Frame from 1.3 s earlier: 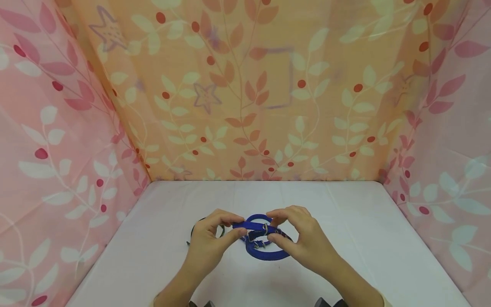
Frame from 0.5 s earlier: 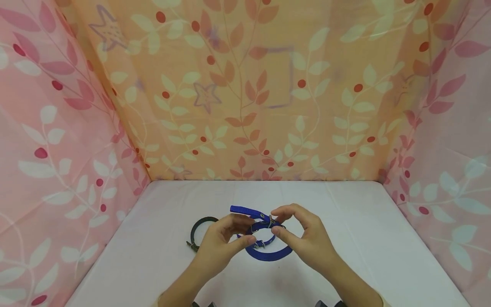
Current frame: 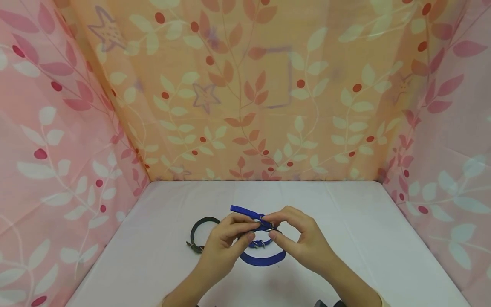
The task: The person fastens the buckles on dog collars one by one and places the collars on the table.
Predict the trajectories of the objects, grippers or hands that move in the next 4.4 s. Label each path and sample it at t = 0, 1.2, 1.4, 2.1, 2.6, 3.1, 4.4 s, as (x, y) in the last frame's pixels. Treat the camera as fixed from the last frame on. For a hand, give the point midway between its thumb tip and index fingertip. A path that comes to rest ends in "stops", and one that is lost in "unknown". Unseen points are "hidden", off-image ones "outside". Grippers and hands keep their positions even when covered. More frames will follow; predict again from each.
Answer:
blue dog collar: (262, 241) (260, 244) (258, 243) (256, 249) (254, 247) (254, 248) (255, 231)
left hand: (256, 233) (262, 241) (255, 233) (258, 237) (255, 235) (256, 237) (242, 226)
right hand: (266, 229) (267, 232) (267, 232) (267, 233) stops

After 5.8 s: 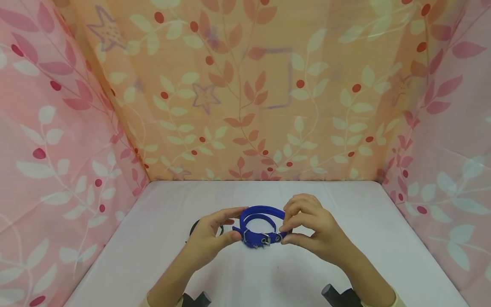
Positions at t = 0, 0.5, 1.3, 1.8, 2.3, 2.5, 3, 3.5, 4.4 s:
blue dog collar: (264, 225) (265, 220) (279, 213) (299, 211) (305, 216) (307, 218) (310, 225) (309, 229) (308, 232)
left hand: (244, 221) (243, 219) (260, 215) (282, 212) (291, 217) (294, 219) (297, 226) (296, 230) (296, 234)
right hand: (282, 239) (281, 216) (298, 211) (318, 212) (321, 217) (322, 219) (325, 226) (324, 231) (322, 235)

